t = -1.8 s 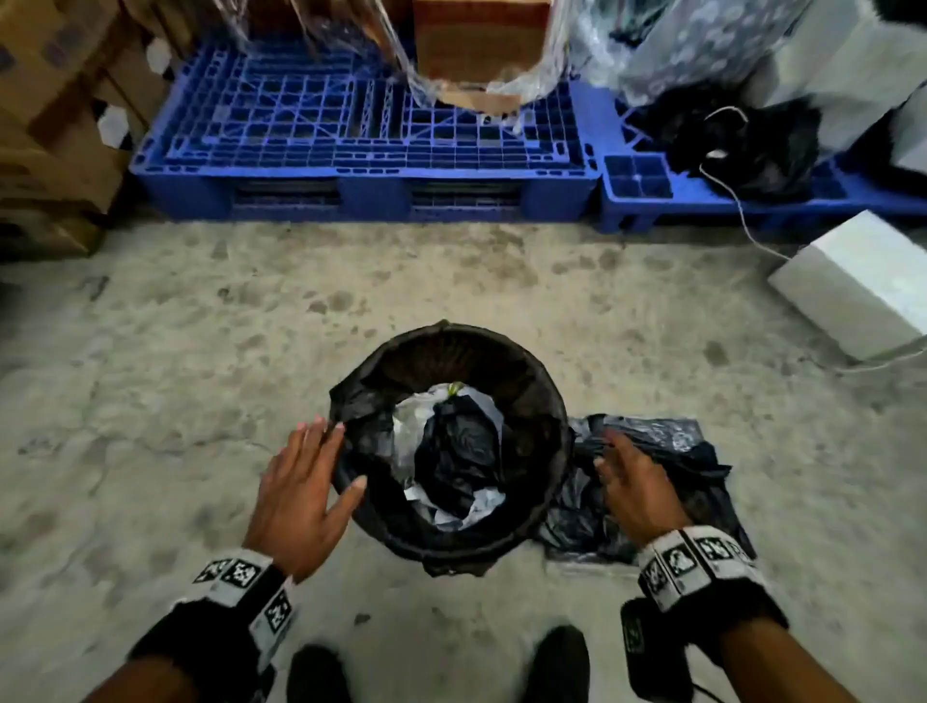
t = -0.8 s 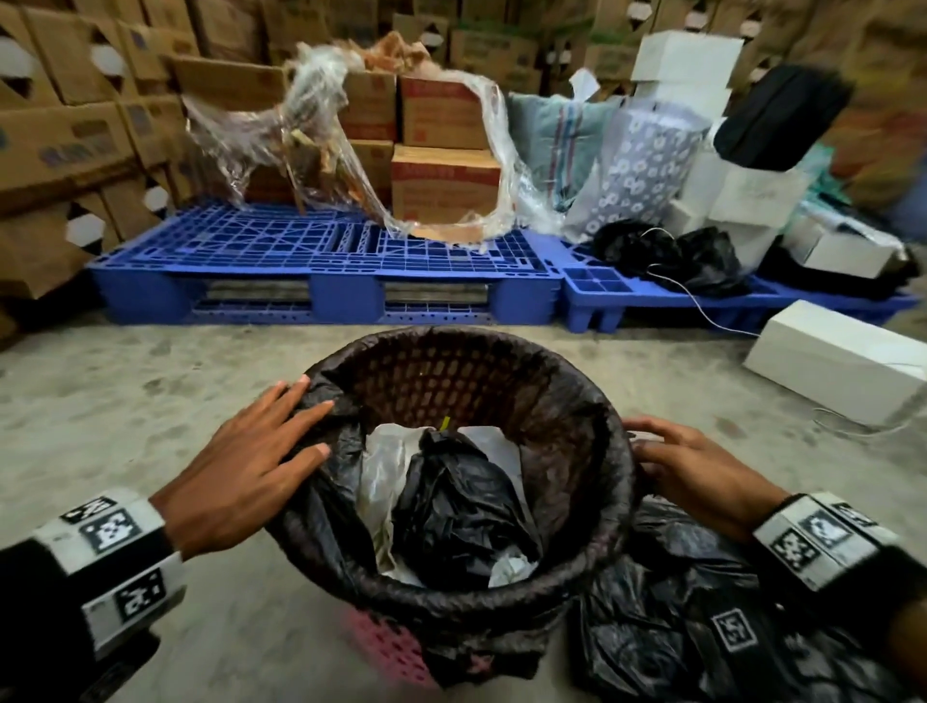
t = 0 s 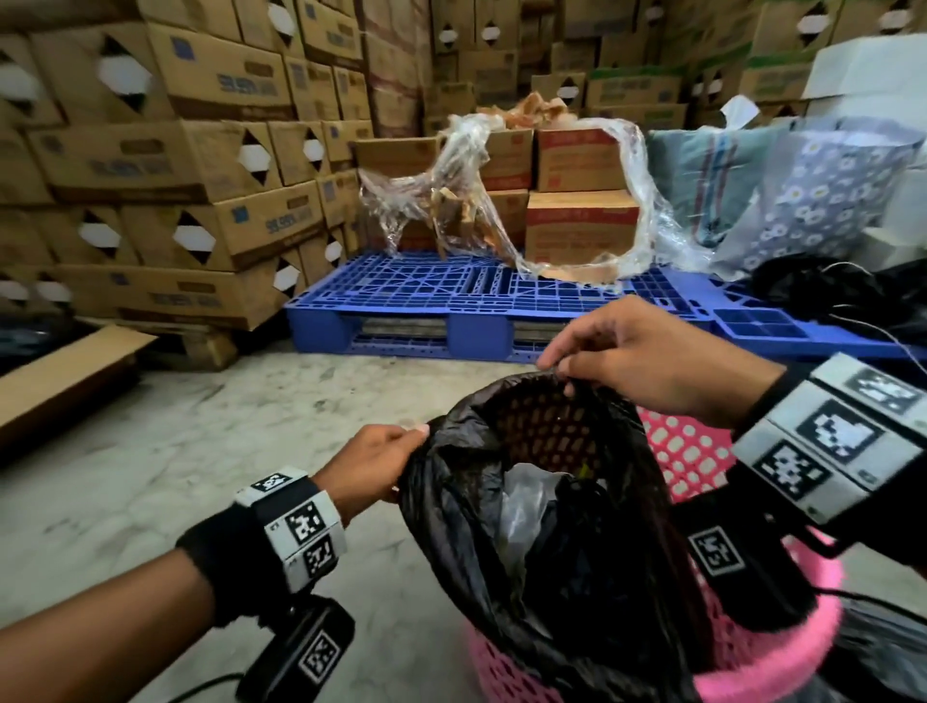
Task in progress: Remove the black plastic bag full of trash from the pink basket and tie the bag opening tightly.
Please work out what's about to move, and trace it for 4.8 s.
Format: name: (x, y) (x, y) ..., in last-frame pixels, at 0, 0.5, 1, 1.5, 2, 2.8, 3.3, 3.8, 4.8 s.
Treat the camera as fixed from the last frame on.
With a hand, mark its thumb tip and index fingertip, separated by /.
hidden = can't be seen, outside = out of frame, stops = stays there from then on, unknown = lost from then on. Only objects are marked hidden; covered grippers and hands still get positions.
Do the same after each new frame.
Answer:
black plastic bag full of trash: (550, 551) (547, 487) (566, 518) (567, 519) (576, 527) (589, 551) (598, 544) (582, 549) (581, 516)
left hand: (432, 425)/(438, 457) (528, 339)/(516, 353) (520, 368)/(569, 358) (544, 370)/(526, 379) (552, 355)/(525, 363) (600, 404)/(622, 401) (577, 344)/(578, 343) (476, 419)/(429, 435) (594, 374)/(569, 409)
right hand: (556, 360)/(538, 374) (563, 368)/(528, 333) (559, 405)/(534, 392) (584, 398)/(563, 404) (598, 424)/(585, 427) (652, 480)/(645, 480) (707, 454)/(728, 456) (705, 419)/(692, 417) (601, 427)/(608, 427)

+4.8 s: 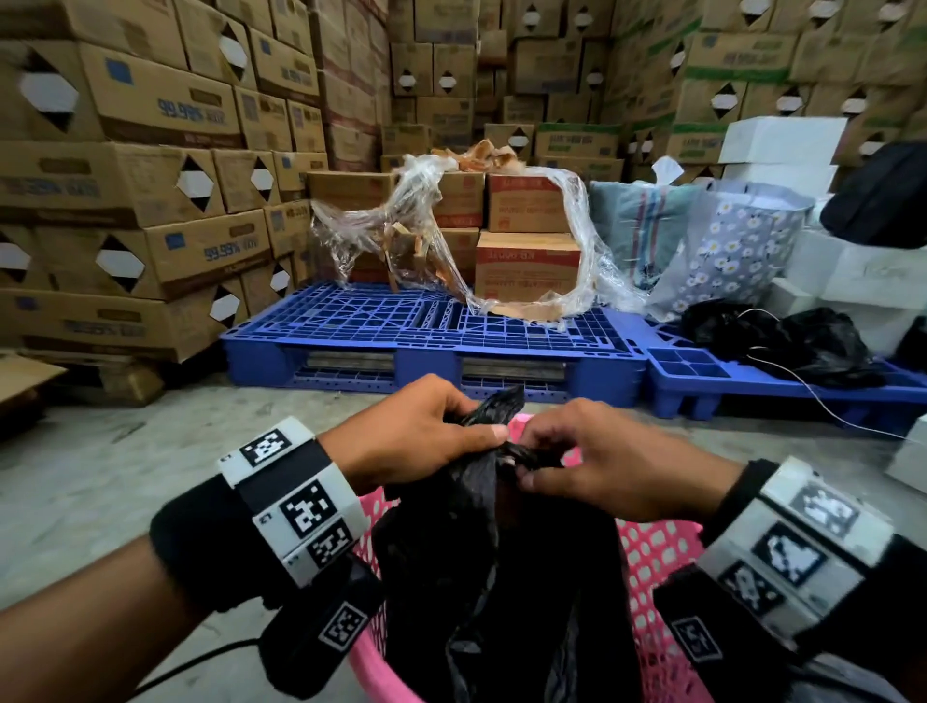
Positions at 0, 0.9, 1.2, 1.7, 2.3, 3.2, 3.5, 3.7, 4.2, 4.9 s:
black plastic bag full of trash: (504, 573) (500, 580) (507, 602) (504, 622) (507, 624) (501, 621) (502, 621) (504, 620) (509, 629) (506, 616)
left hand: (513, 427)/(487, 464) (507, 422)/(505, 442) (459, 421)/(456, 422) (395, 503)/(389, 499) (542, 459)/(534, 473) (512, 507)/(482, 513) (518, 480)/(514, 503) (508, 464)/(512, 490) (414, 522)/(409, 522) (461, 473)/(469, 473)
right hand: (521, 481)/(527, 481) (515, 455)/(519, 445) (599, 514)/(616, 528) (747, 587)/(765, 614) (541, 404)/(534, 414) (520, 497)/(513, 499) (523, 480)/(520, 482) (521, 454)/(527, 467) (655, 536)/(644, 558) (654, 562)/(616, 476)

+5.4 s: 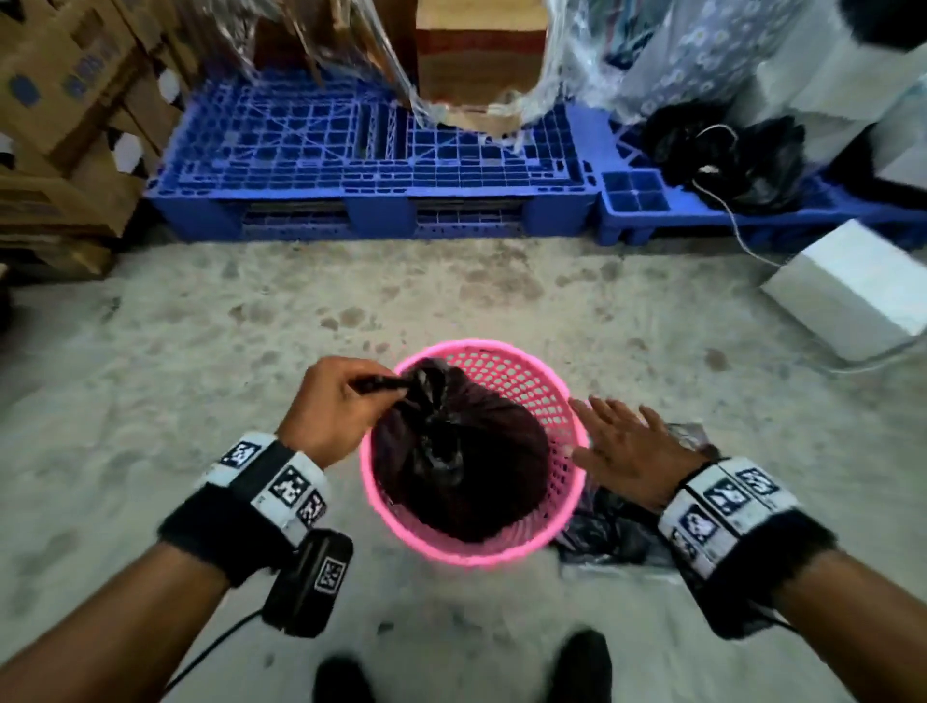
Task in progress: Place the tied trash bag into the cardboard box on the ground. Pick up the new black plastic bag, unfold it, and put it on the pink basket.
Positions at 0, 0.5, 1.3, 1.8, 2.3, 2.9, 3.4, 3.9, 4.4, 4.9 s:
black plastic bag full of trash: (458, 452) hidden hidden hidden outside hidden hidden hidden hidden hidden
new empty black plastic bag: (623, 515) (623, 515) (623, 515) (623, 515) (623, 515) (623, 515) (623, 515) (623, 515) (623, 515) (668, 495)

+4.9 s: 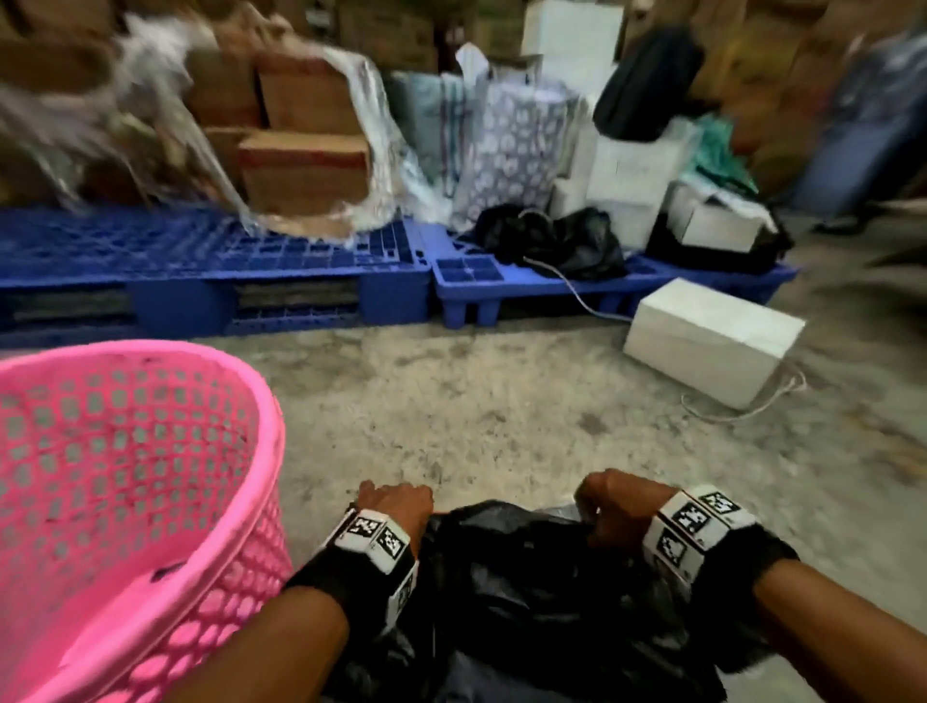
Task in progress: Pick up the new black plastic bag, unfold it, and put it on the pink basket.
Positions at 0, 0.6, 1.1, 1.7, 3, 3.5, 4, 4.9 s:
new empty black plastic bag: (521, 602) (176, 207) outside outside outside outside outside outside
left hand: (417, 522)/(420, 498) (152, 30)/(171, 27) outside outside outside outside outside outside
right hand: (584, 534)/(590, 521) outside outside outside outside outside outside (260, 459)/(228, 393)

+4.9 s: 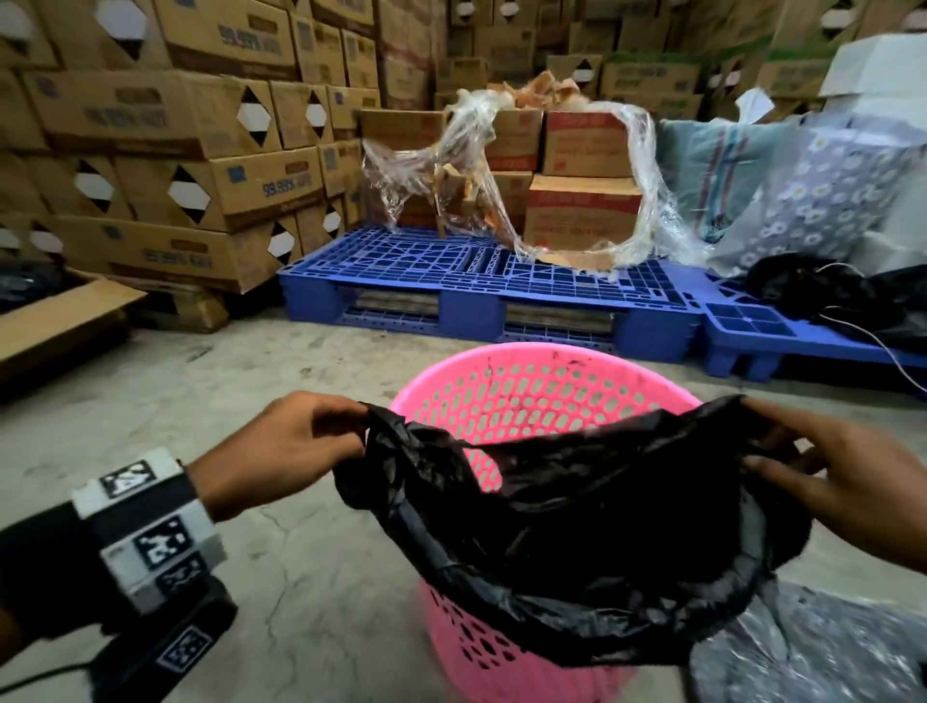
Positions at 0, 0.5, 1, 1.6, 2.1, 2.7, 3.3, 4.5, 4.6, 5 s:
new empty black plastic bag: (572, 529) (547, 504) (544, 498) (514, 498) (498, 485) (490, 418) (545, 441) (534, 485) stops
pink plastic basket: (547, 522) (547, 522) (547, 522) (518, 520) (514, 510) (516, 496) (539, 528) stops
left hand: (364, 441)/(391, 428) (430, 406)/(424, 374) (434, 383)/(430, 382) (384, 412)/(398, 371) (436, 582)/(442, 548) (478, 543)/(490, 429) (415, 474)/(444, 400) (368, 568)/(369, 571) (368, 571)/(361, 578) (346, 597)/(335, 593)
right hand: (747, 472)/(725, 410) (685, 426)/(666, 427) (665, 396)/(693, 442) (691, 510)/(742, 589) (697, 516)/(676, 488) (666, 515)/(650, 485) (565, 524)/(540, 460) (691, 617)/(690, 624) (680, 620)/(698, 638) (688, 643)/(711, 664)

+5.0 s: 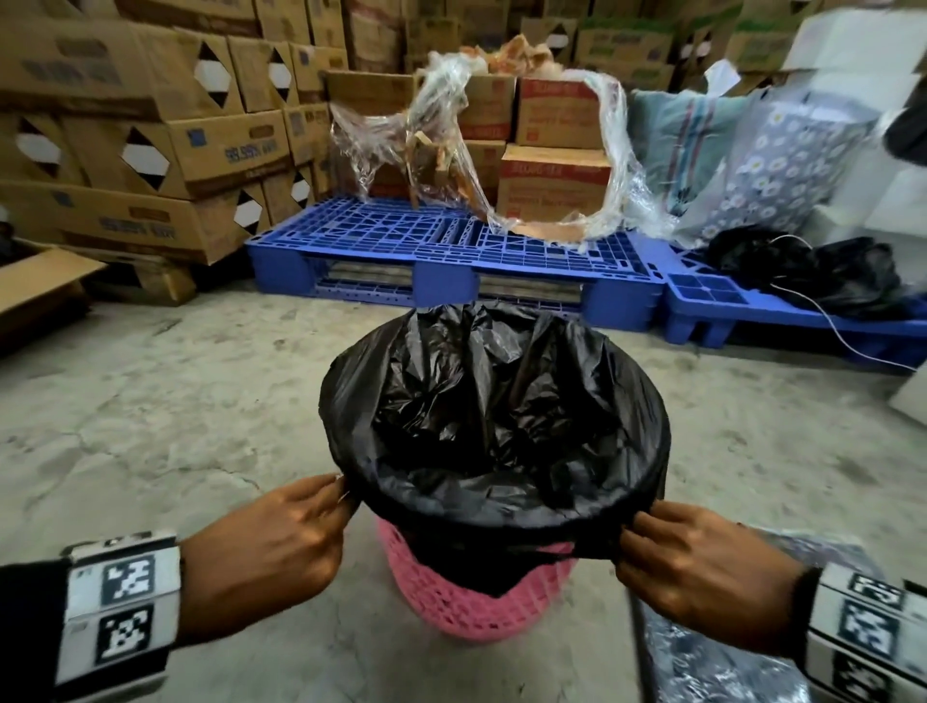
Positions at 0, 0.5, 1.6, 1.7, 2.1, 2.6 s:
new empty black plastic bag: (495, 435) (492, 437) (515, 458) (511, 459) (513, 465) (526, 447)
left hand: (326, 534)/(316, 533) (385, 525)/(384, 487) (372, 437)/(354, 473) (369, 442)/(350, 473) (368, 440)/(353, 474) (418, 416)/(435, 427)
right hand: (625, 557)/(643, 573) (578, 540)/(598, 521) (465, 552)/(397, 459) (463, 561)/(400, 465) (461, 536)/(432, 491) (641, 443)/(615, 384)

